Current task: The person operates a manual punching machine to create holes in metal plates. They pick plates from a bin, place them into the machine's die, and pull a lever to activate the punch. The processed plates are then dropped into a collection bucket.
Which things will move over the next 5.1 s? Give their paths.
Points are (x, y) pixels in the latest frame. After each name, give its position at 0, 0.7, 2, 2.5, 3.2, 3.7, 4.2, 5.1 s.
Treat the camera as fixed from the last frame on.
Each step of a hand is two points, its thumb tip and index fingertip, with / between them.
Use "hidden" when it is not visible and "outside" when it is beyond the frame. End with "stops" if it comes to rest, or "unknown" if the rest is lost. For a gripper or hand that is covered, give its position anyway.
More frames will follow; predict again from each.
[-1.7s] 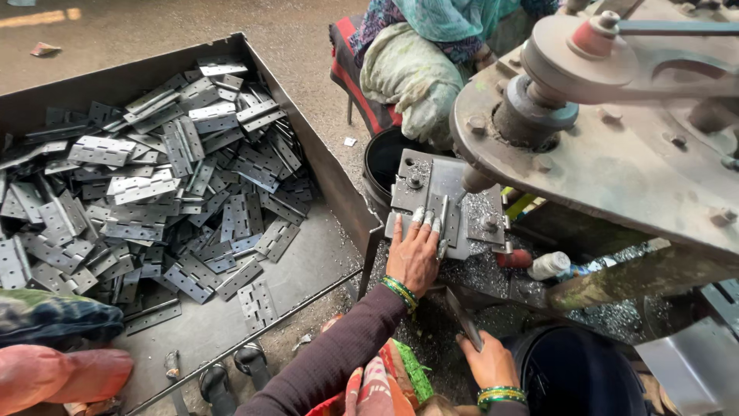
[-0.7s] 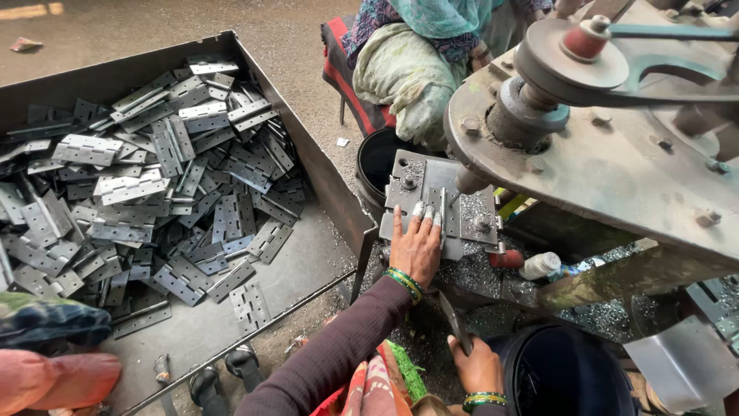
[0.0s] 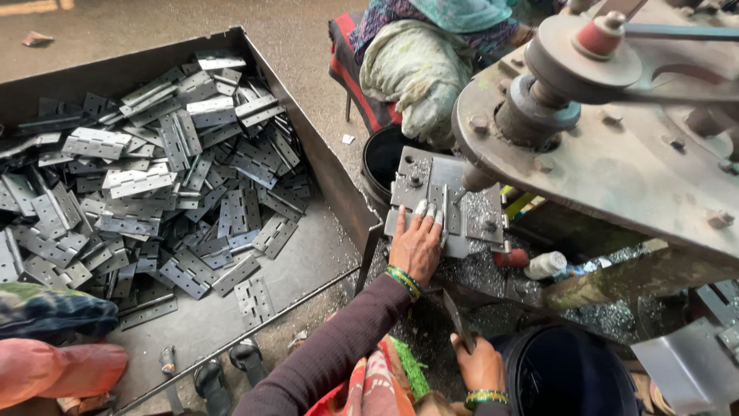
steel hinge plate: (443, 213) (444, 212) (444, 212) (444, 211) (443, 209) (444, 202) stops
right hand: (452, 338)/(463, 352) (453, 335)/(464, 347) (452, 334)/(463, 345) (452, 336)/(465, 348) (450, 338)/(461, 345) (460, 331)/(472, 340) (461, 332)/(474, 343) (456, 334)/(469, 348)

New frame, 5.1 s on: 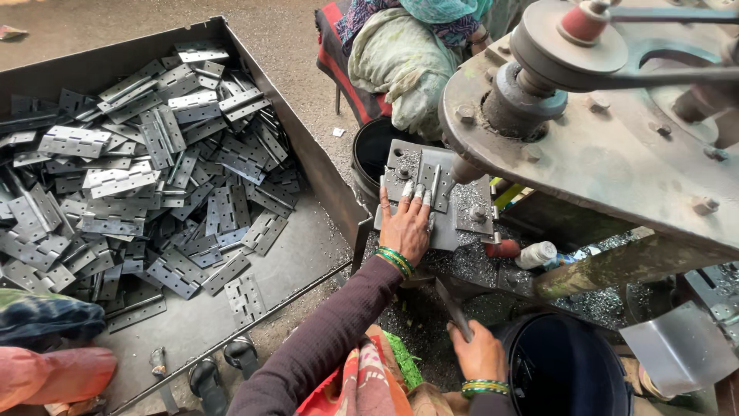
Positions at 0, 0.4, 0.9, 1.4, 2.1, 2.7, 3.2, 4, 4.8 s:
left hand: (422, 223)/(423, 202) (424, 224)/(424, 200) (426, 224)/(425, 201) (423, 226)/(425, 206) (426, 226)/(425, 207) (426, 225)/(426, 202) (423, 227)/(424, 203) (432, 215)/(431, 195) (431, 211)/(431, 186)

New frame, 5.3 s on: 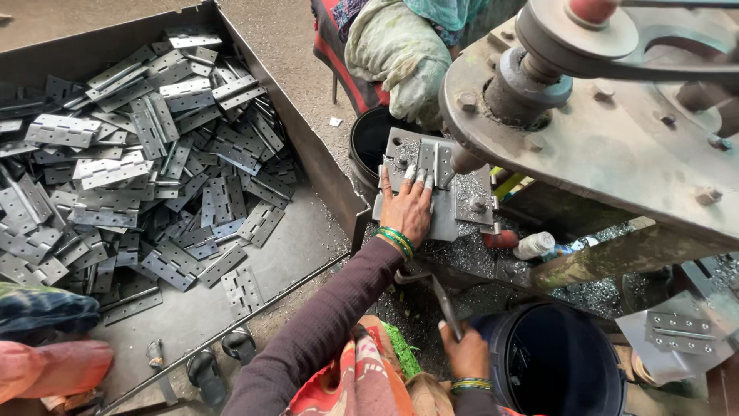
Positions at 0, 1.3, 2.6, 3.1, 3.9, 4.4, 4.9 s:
steel hinge plate: (434, 165) (438, 226) (441, 219) (444, 222) (444, 236) stops
metal machine lever: (446, 306) (461, 302) stops
left hand: (424, 203)/(425, 183) (422, 241)/(442, 228) (433, 232)/(423, 202) (416, 246)/(441, 226) (413, 252)/(434, 236) stops

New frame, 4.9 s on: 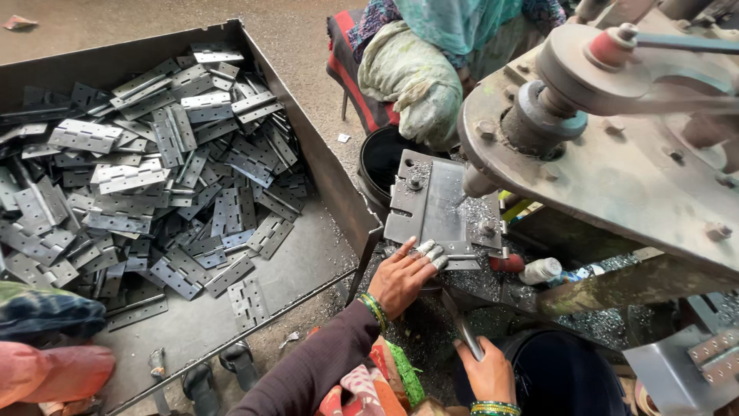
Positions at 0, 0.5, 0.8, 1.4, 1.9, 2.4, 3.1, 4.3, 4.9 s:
steel hinge plate: (454, 257) (437, 271) (430, 271) (441, 242) (439, 243) (443, 227) (442, 227) (444, 207) (444, 201)
left hand: (422, 270)/(442, 256) (400, 272)/(420, 262) (396, 269)/(405, 264) (435, 250)/(437, 236) (443, 276)/(449, 238) (445, 252)/(433, 221) (435, 258)/(431, 229) (427, 235)/(431, 224) (429, 228)/(430, 218)
right hand: (457, 342)/(468, 354) (456, 342)/(469, 357) (455, 341)/(469, 358) (454, 340)/(466, 359) (453, 342)/(466, 353) (459, 337)/(471, 349) (457, 331)/(471, 344) (450, 332)/(463, 340) (448, 338)/(462, 351)

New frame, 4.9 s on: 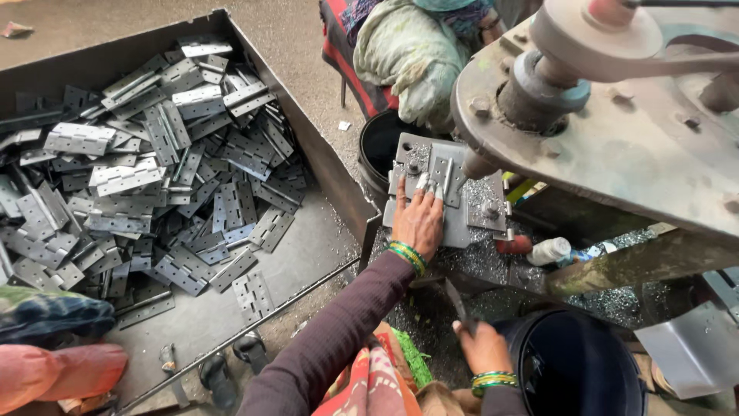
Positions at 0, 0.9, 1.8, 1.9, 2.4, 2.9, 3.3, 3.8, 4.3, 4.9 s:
steel hinge plate: (447, 184) (445, 171) (417, 243) (397, 270) hidden hidden hidden hidden hidden hidden
left hand: (432, 213)/(433, 202) (434, 211)/(436, 187) (422, 254)/(428, 235) (398, 273)/(402, 255) (383, 240)/(381, 232) (428, 265)/(404, 237) (399, 242)/(380, 190) (406, 250)/(370, 213) (423, 249)/(373, 210) (414, 244)/(376, 210)

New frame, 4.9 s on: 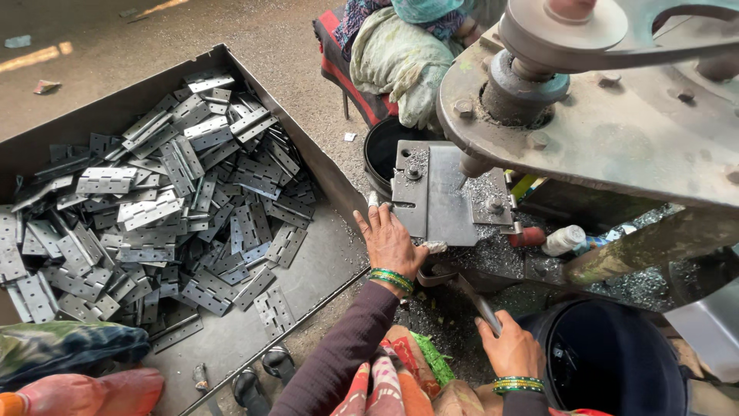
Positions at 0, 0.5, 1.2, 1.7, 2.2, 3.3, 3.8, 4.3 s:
metal machine lever: (479, 302) (485, 303) (478, 302) (490, 303) (498, 294) (484, 298) stops
steel hinge plate: (274, 312) (274, 312) (274, 312) (274, 312) (283, 307) (387, 247) (446, 225) (453, 216)
left hand: (427, 247)/(386, 217) (406, 243)/(399, 207) (394, 234)/(412, 219) (400, 278)/(408, 260) (287, 313)/(274, 287) (380, 259)/(395, 240) (453, 241)/(439, 216) (463, 232)/(442, 220)
right hand: (480, 320)/(494, 327) (483, 321)/(496, 328) (479, 321)/(492, 328) (491, 324)/(503, 320) (493, 304)/(503, 308) (486, 320)/(498, 324) (482, 320)/(494, 321) (487, 319)/(502, 327)

